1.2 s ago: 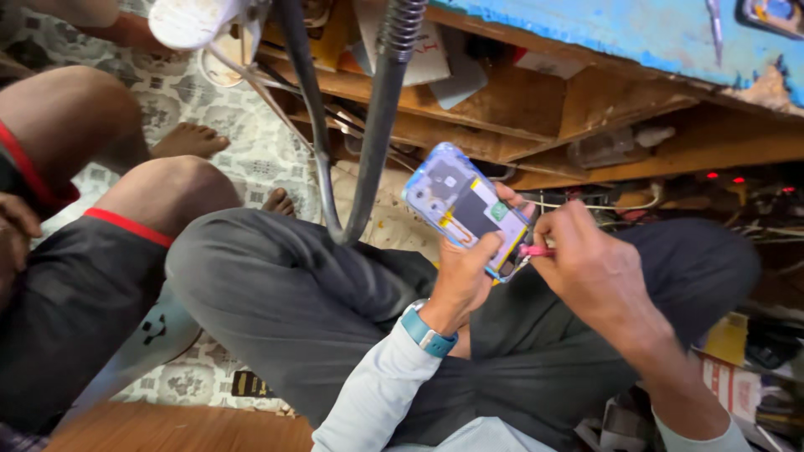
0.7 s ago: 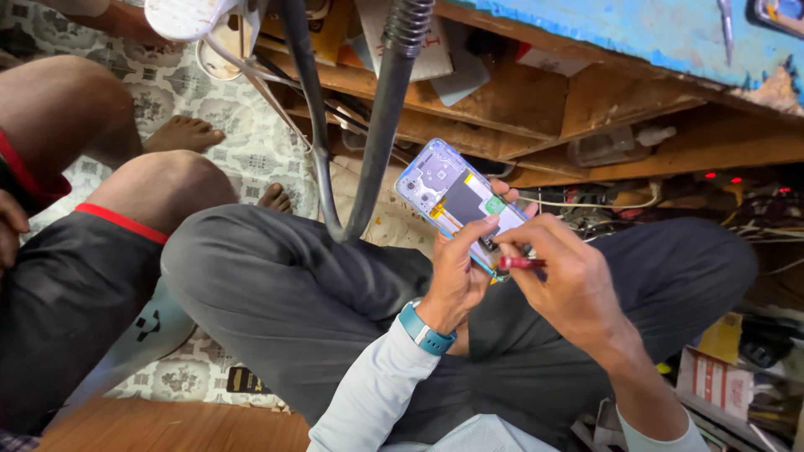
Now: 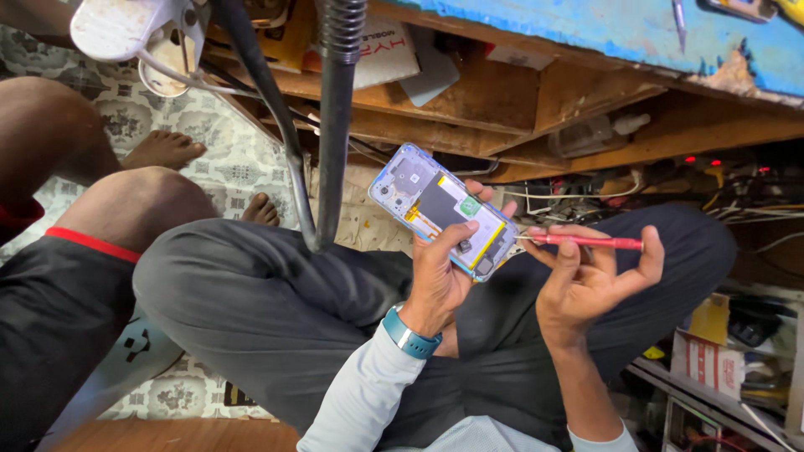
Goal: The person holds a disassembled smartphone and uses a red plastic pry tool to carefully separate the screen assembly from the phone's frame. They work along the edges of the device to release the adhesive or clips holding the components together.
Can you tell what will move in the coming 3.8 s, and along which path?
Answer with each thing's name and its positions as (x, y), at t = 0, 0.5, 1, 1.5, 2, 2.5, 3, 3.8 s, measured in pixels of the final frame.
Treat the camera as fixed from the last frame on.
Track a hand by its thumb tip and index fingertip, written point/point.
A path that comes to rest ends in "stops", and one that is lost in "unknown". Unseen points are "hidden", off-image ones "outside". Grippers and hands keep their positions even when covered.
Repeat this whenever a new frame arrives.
red-handled screwdriver tool: (580, 241) (579, 239) (559, 251) (560, 213) (580, 233) (556, 211) (519, 247) (490, 259)
left hand: (473, 226)/(459, 183) (472, 224)/(456, 182) (469, 225)/(453, 183) (473, 226)/(457, 181) (471, 225)/(453, 179) (474, 226)/(474, 192) (473, 221)/(459, 179) (471, 215)/(470, 191)
right hand: (569, 239)/(643, 235) (566, 234)/(636, 236) (540, 237)/(598, 253) (560, 212)/(597, 188) (565, 229)/(639, 227) (558, 207)/(580, 173) (515, 240)/(514, 221) (479, 254)/(488, 242)

